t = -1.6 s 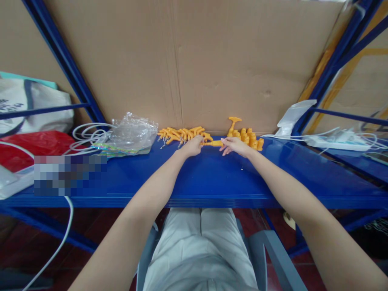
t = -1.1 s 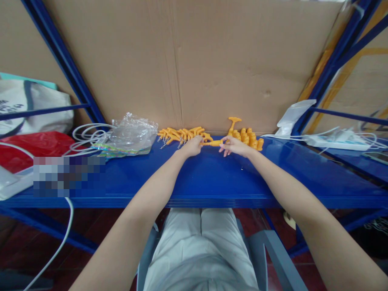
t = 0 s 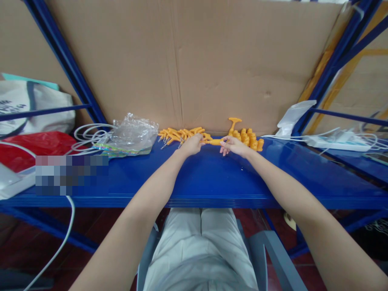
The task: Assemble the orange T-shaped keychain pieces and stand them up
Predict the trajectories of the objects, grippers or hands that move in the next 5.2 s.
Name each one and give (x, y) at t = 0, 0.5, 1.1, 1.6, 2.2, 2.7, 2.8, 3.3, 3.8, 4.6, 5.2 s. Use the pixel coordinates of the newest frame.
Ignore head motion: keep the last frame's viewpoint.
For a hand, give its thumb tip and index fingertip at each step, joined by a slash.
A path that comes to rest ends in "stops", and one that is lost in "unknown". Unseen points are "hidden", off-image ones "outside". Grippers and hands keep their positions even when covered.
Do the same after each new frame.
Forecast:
orange T-shaped corkscrew with sleeve: (213, 142) (214, 142) (216, 142) (216, 141) (217, 140) (218, 140) (218, 141) (212, 146) (214, 148) (222, 121) (230, 124)
left hand: (202, 142)/(203, 143) (204, 144)/(203, 143) (206, 144)/(208, 142) (206, 143)/(208, 142) (207, 143)/(208, 143) (208, 141)/(208, 141) (208, 141)/(208, 142) (203, 142)/(207, 141) (205, 142)/(211, 141) (198, 139)/(204, 139) (200, 141)/(205, 141)
right hand: (217, 143)/(220, 142) (218, 143)/(220, 139) (219, 132)/(222, 145) (216, 138)/(222, 144) (221, 132)/(222, 141) (223, 134)/(223, 140) (222, 134)/(221, 141) (213, 145)/(210, 141) (216, 153)/(209, 151) (219, 130)/(217, 130) (223, 129)/(221, 129)

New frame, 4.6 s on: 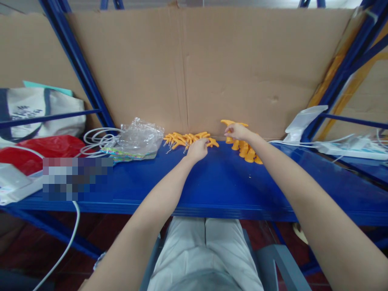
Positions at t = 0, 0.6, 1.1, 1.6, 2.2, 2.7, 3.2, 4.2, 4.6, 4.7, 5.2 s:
orange T-shaped corkscrew with sleeve: (229, 126) (236, 129) (238, 128) (232, 130) (220, 138) (220, 138) (220, 138) (225, 138) (226, 142) stops
left hand: (204, 144)/(209, 143) (205, 146)/(211, 146) (206, 148)/(212, 148) (207, 149)/(212, 149) (207, 149)/(212, 149) (204, 149)/(208, 142) (201, 150)/(205, 149) (200, 149)/(201, 148) (202, 150)/(202, 150) stops
right hand: (225, 135)/(223, 135) (229, 134)/(226, 134) (233, 134)/(230, 136) (229, 131)/(227, 134) (230, 133)/(227, 133) (256, 131)/(253, 127) (252, 133)/(248, 130) (223, 144)/(222, 142) (225, 141)/(228, 145) (224, 141)/(226, 145) (225, 145)/(222, 146)

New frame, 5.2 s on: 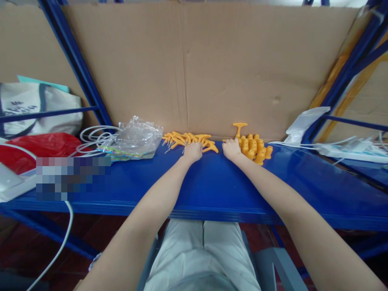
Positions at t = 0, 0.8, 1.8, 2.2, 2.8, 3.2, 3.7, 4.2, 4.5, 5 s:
orange T-handle with metal screw: hidden hidden hidden (200, 138) (205, 145) (210, 149) stops
orange flared plastic sleeve: hidden hidden (240, 140) (230, 151) (228, 154) (224, 152) (229, 149) (224, 150) stops
left hand: (199, 149)/(202, 151) (200, 150)/(203, 152) (196, 142)/(199, 142) (199, 135)/(203, 134) (209, 145)/(210, 147) (209, 153)/(208, 150) (207, 152)/(208, 151) (207, 151)/(208, 151) (207, 152)/(207, 151) (208, 151)/(206, 147)
right hand: (225, 145)/(222, 146) (228, 145)/(226, 147) (241, 136)/(239, 137) (231, 146)/(229, 146) (225, 156)/(227, 155) (226, 155)/(223, 153) (233, 153)/(228, 151) (224, 153)/(219, 152) (222, 153)/(217, 151) (224, 150)/(222, 145)

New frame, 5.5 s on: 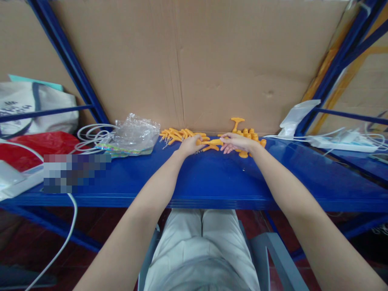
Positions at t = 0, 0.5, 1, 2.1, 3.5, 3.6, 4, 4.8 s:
orange T-handle with metal screw: (204, 142) (203, 143) (203, 142) (204, 141) (225, 134) stops
orange flared plastic sleeve: (216, 142) (216, 143) (216, 142) (217, 141) (223, 139) (225, 141) (229, 141) (229, 141)
left hand: (204, 145)/(201, 141) (203, 145)/(201, 141) (204, 145)/(202, 140) (204, 146)/(203, 137) (205, 151)/(210, 147) (206, 151)/(210, 147) (205, 149)/(208, 151) (203, 150)/(207, 149)
right hand: (216, 138)/(218, 139) (218, 138)/(220, 147) (217, 144)/(218, 143) (218, 141)/(219, 141) (221, 138)/(218, 139) (222, 140)/(218, 138) (238, 136)/(236, 136) (239, 139)/(239, 140)

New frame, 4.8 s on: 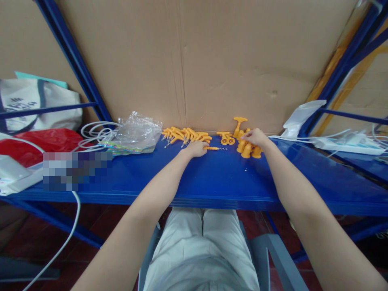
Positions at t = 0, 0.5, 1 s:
orange flared plastic sleeve: (246, 134) (238, 128) (229, 141)
right hand: (242, 139)/(241, 140) (237, 127)/(237, 123) (231, 142)/(224, 140)

